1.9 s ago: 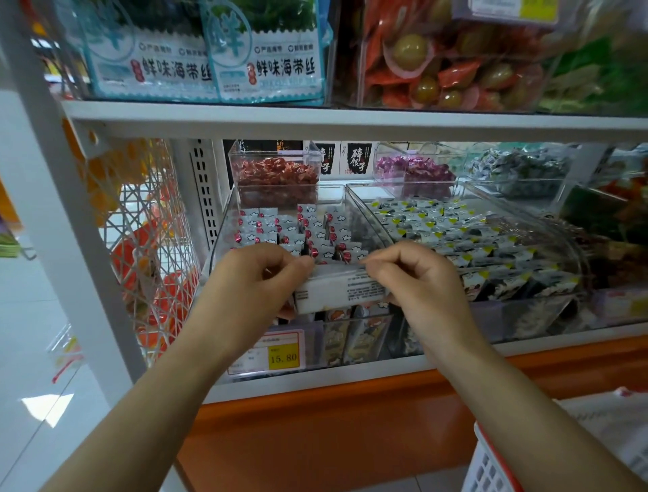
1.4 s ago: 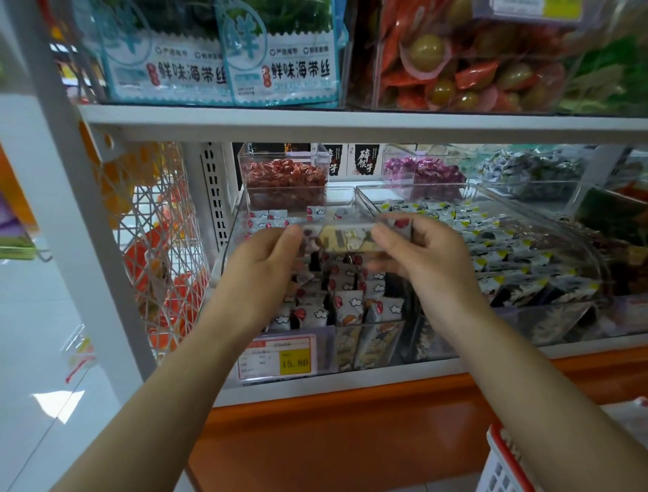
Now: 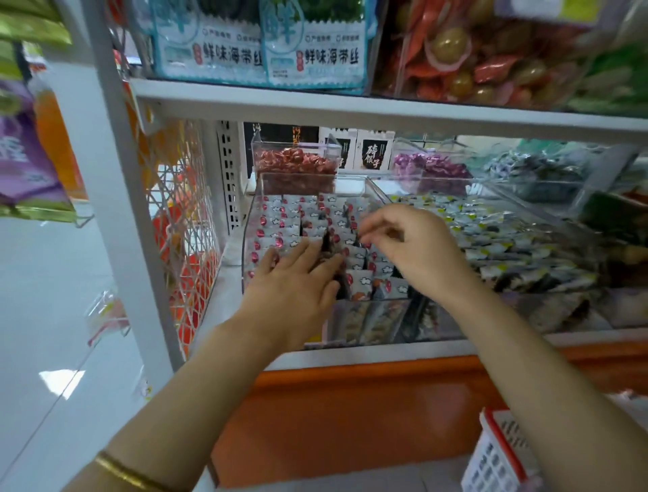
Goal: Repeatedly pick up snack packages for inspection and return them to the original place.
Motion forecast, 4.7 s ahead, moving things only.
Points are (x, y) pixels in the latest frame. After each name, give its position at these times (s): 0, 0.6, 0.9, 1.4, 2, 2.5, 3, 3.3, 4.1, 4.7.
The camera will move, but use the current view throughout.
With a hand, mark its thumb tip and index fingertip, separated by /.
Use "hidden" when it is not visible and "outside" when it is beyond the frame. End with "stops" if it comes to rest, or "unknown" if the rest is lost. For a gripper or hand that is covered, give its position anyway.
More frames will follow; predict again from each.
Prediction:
small silver and yellow cartoon snack packet: hidden (368, 270) (396, 240) (378, 236) (374, 234) (376, 237) (379, 236) (389, 239) (376, 234) (378, 246)
left hand: (336, 275)/(340, 245) (331, 267)/(333, 235) (362, 243)/(376, 236) (327, 220)/(351, 239) (319, 220)/(327, 203) (318, 225)/(330, 212) (335, 232)/(341, 228) (342, 239)/(347, 218) (325, 218)/(335, 212) (347, 232)/(352, 216)
right hand: (371, 231)/(356, 226) (371, 238)/(371, 241) (437, 214)/(434, 216) (429, 232)/(430, 237) (428, 233)/(426, 237) (433, 230)/(422, 233) (428, 233)/(422, 230) (436, 224)/(443, 240) (429, 231)/(426, 225) (408, 242)/(410, 217)

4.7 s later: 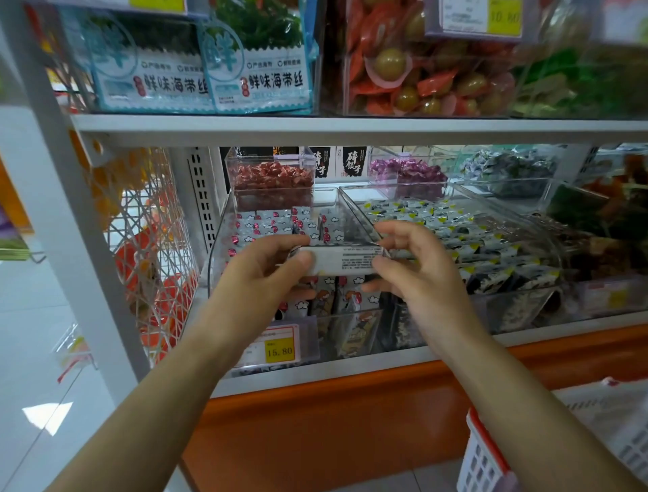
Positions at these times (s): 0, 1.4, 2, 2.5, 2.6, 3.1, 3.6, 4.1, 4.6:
small silver and yellow cartoon snack packet: (341, 260) (338, 279) (320, 277) hidden hidden hidden hidden hidden hidden
small silver and yellow cartoon snack packet: hidden hidden hidden (317, 279) (316, 281) (342, 243) (317, 250) (321, 250) (323, 248)
left hand: (308, 250)/(314, 232) (301, 295)/(306, 260) (290, 283)/(299, 251) (288, 279)/(297, 247) (288, 279)/(297, 248) (293, 257)/(294, 227) (260, 242)/(277, 257) (265, 235)/(255, 262) (270, 230)/(277, 259)
right hand: (372, 254)/(370, 229) (335, 272)/(343, 245) (332, 259)/(311, 255) (308, 279)/(313, 271) (307, 278)/(312, 275) (376, 204)/(377, 211) (364, 237)/(357, 245) (371, 238)/(364, 241) (381, 235)/(375, 240)

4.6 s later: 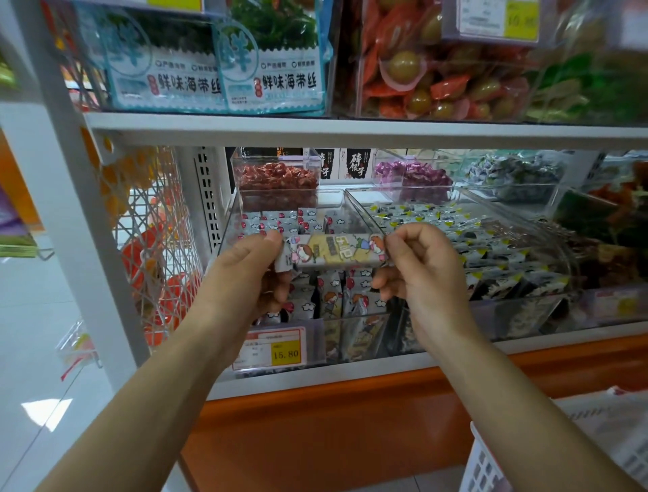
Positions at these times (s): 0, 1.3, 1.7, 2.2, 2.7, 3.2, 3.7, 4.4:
small silver and yellow cartoon snack packet: (332, 251) (331, 285) (329, 258) (370, 243) (359, 257) (334, 273) hidden hidden
left hand: (280, 231)/(287, 261) (300, 260)/(287, 285) (311, 265)/(310, 265) (334, 286)/(332, 253) (334, 296)/(326, 291) (323, 297)/(317, 296) (311, 288)/(307, 268) (331, 291)/(329, 275)
right hand: (390, 238)/(385, 243) (356, 258)/(353, 271) (361, 257)/(355, 239) (394, 232)/(407, 223) (364, 241)/(369, 226) (321, 279)/(323, 251) (333, 268)/(313, 260) (335, 261)/(318, 247)

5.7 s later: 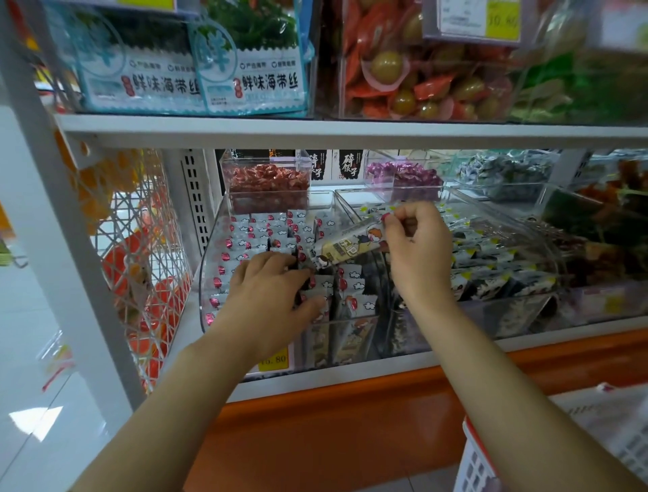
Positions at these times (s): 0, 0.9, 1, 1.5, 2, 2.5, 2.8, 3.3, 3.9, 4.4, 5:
small silver and yellow cartoon snack packet: (351, 243) (324, 247) (327, 244) (327, 249) (330, 259) (330, 276) (328, 276) (355, 236) (346, 243) (308, 274) hidden
left hand: (323, 287)/(314, 257) (272, 234)/(266, 255) (272, 231)/(263, 247) (270, 235)/(277, 258) (294, 248)/(301, 237) (302, 254)/(288, 273) (301, 253)/(293, 273) (309, 244)/(295, 214) (315, 295)/(330, 281) (291, 280)/(307, 266) (278, 268)/(289, 252)
right hand: (388, 213)/(388, 216) (369, 234)/(371, 240) (370, 234)/(372, 240) (369, 231)/(375, 248) (353, 244)/(346, 241) (346, 249)/(344, 265) (350, 248)/(350, 270) (375, 234)/(378, 215) (347, 232)/(356, 213) (310, 270)/(306, 275) (298, 292)/(292, 256)

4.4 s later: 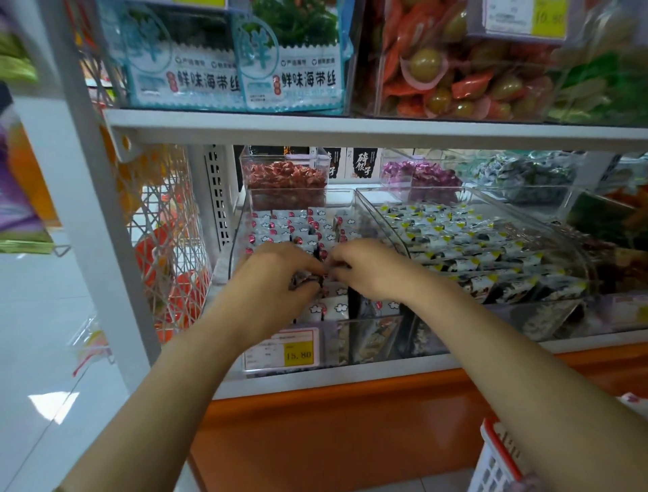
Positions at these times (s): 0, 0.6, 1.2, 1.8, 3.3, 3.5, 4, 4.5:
small silver and yellow cartoon snack packet: hidden hidden (330, 248) (334, 236) (364, 244) (358, 241) (357, 252) (370, 270)
left hand: (317, 277)/(333, 264) (304, 264)/(315, 249) (302, 257)/(312, 242) (299, 247)/(304, 222) (319, 245)/(321, 242) (313, 242)/(315, 227) (322, 247)/(330, 249) (345, 270)/(354, 241)
right hand: (333, 268)/(329, 272) (322, 289)/(315, 254) (337, 240)/(323, 236) (350, 201)/(349, 207) (415, 233)/(409, 240) (412, 237)/(408, 243) (392, 242)/(399, 256) (389, 244)/(393, 262)

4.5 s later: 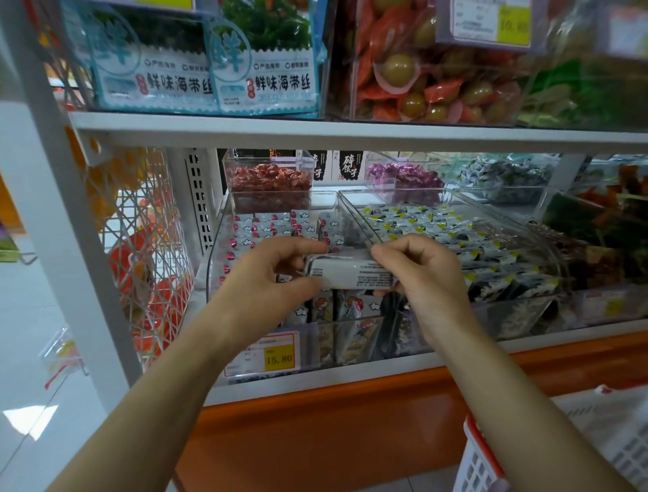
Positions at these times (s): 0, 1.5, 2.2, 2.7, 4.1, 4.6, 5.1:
small silver and yellow cartoon snack packet: (349, 272) (360, 234) (312, 256) hidden hidden hidden hidden
left hand: (324, 272)/(333, 244) (338, 304)/(329, 269) (329, 298)/(304, 262) (293, 277)/(287, 251) (278, 237)/(291, 252) (282, 239)/(290, 254) (299, 246)/(300, 256)
right hand: (368, 246)/(372, 264) (359, 224)/(375, 209) (303, 255)/(304, 256) (323, 244)/(306, 252) (376, 240)/(371, 245) (384, 238)/(375, 232) (379, 246)/(374, 241)

